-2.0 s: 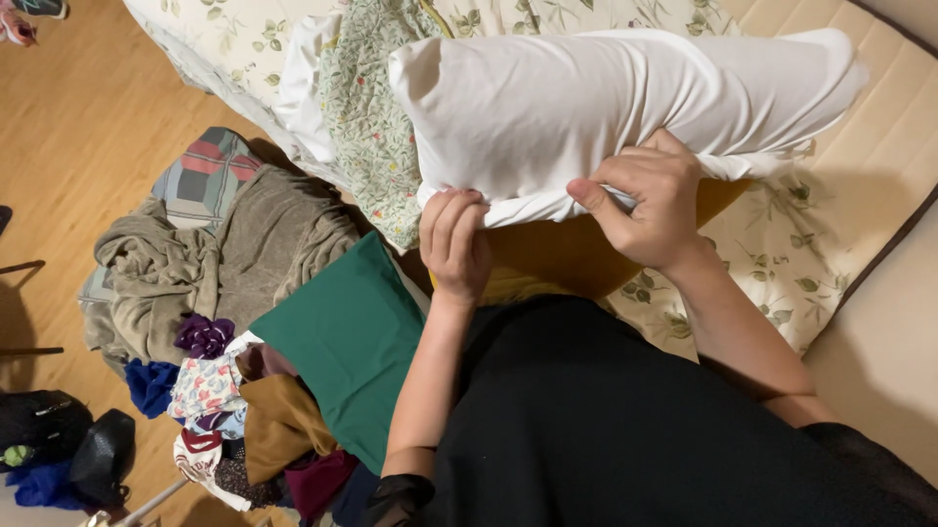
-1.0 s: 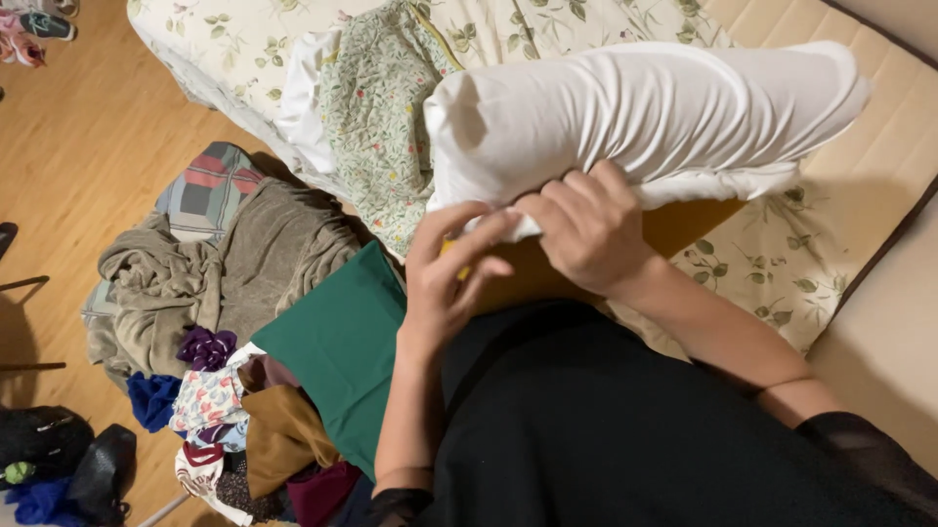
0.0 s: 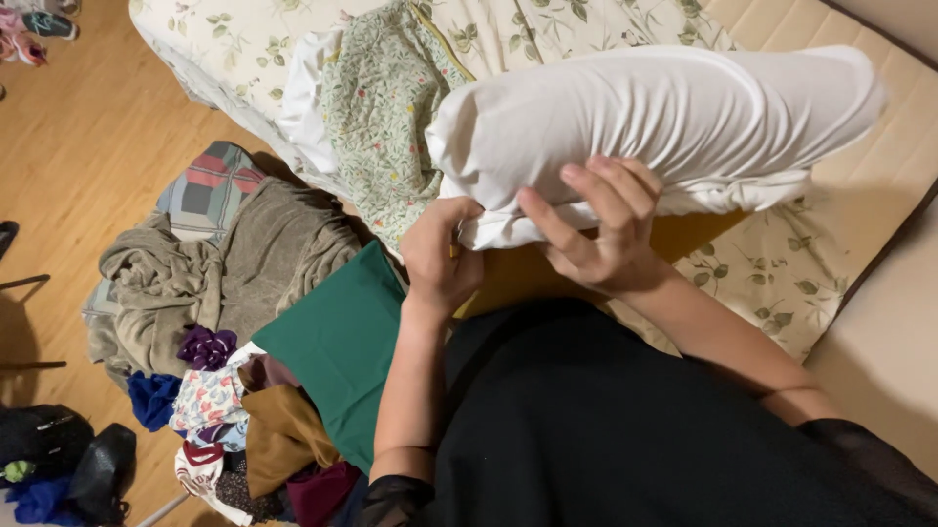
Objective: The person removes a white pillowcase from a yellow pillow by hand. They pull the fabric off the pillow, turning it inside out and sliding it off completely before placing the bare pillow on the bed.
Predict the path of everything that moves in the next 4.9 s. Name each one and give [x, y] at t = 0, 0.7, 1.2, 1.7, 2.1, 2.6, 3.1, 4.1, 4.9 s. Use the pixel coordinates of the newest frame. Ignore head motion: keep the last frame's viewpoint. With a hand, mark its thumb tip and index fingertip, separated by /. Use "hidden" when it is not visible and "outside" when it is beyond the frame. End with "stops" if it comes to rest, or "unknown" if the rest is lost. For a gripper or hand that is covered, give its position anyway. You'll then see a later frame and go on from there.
white pillowcase: [652, 129] [665, 136] [674, 142] [667, 162] [679, 157] [641, 175] [614, 130] [672, 139] [625, 135]
yellow pillow: [557, 271] [552, 266] [548, 278] [545, 282] [548, 271] [541, 264] [529, 248] [511, 223] [498, 218]
left hand: [466, 221]/[481, 209] [516, 232]/[501, 206] [531, 238]/[534, 186] [491, 207]/[509, 183] [487, 218]/[504, 196] [448, 193]/[452, 102] [483, 191]/[438, 138] [584, 254]/[522, 152] [571, 259]/[533, 178]
right hand: [545, 209]/[529, 196] [552, 192]/[554, 205] [518, 233]/[559, 222] [564, 228]/[556, 228] [569, 200]/[566, 195] [591, 161]/[573, 188] [565, 197]/[584, 120] [766, 145]/[716, 89] [624, 196]/[642, 161]

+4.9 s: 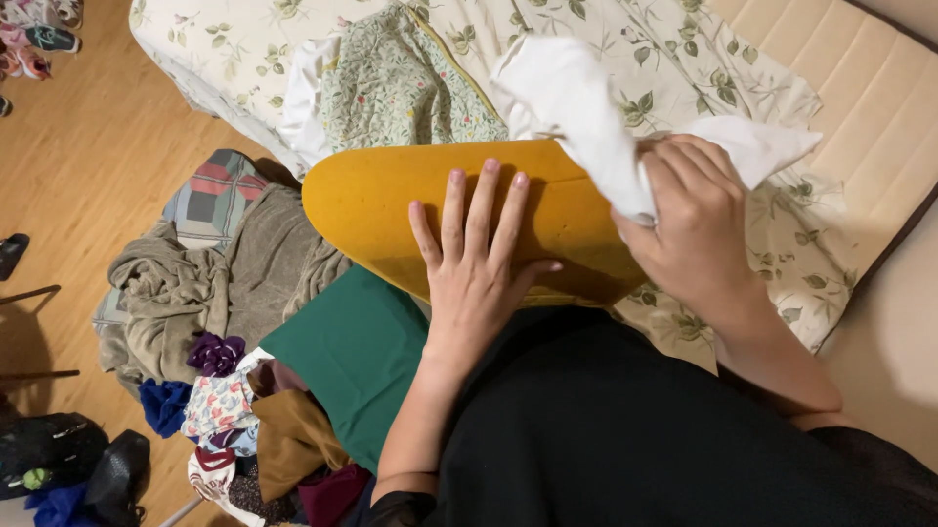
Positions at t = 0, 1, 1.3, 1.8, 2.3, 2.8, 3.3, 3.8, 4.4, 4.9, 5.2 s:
white pillowcase: [616, 132] [753, 109] [748, 147] hidden hidden hidden hidden hidden hidden hidden [528, 156]
yellow pillow: [491, 220] [490, 196] [477, 207] [472, 207] [481, 168] [488, 150] [486, 148] [530, 144] [539, 157] [611, 177] [658, 197]
left hand: [567, 258]/[523, 179] [548, 244]/[468, 136] [542, 236]/[459, 164] [532, 240]/[462, 162] [400, 230]/[286, 203] [373, 259]/[351, 197] [342, 176]/[337, 174] [380, 173]/[365, 134] [452, 196]/[417, 146] [531, 158]/[511, 122] [561, 208]/[547, 175]
right hand: [617, 193]/[633, 158] [839, 97]/[921, 76] [775, 122]/[857, 88] [585, 271]/[645, 152] [593, 192]/[628, 143] [743, 118]/[754, 53] [664, 193]/[662, 164] [615, 202]/[637, 178] [590, 245]/[632, 211] [653, 214]/[700, 225] [708, 233]/[737, 245]

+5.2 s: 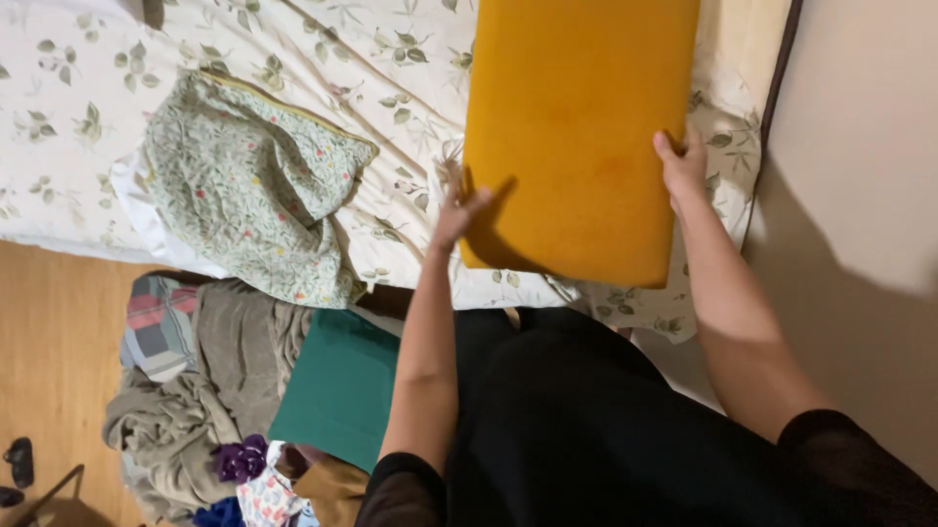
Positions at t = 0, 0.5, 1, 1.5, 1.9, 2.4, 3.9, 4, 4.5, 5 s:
yellow pillow: [579, 124] [569, 121] [567, 122] [568, 115] [559, 97] [557, 97] [537, 57] [529, 56] [530, 77] [514, 79]
left hand: [494, 195]/[463, 165] [498, 209]/[449, 180] [491, 214]/[447, 191] [492, 202]/[465, 202] [466, 174]/[442, 169] [467, 208]/[430, 198] [445, 206]/[426, 200] [437, 207]/[420, 202] [420, 185]/[411, 180] [414, 170]/[423, 163]
right hand: [647, 131]/[681, 122] [613, 180]/[662, 164] [610, 182]/[651, 184] [606, 192]/[643, 186] [612, 174]/[645, 167] [606, 189]/[636, 183] [511, 210]/[504, 170] [499, 214]/[488, 173] [467, 236]/[436, 215] [470, 218]/[436, 197]

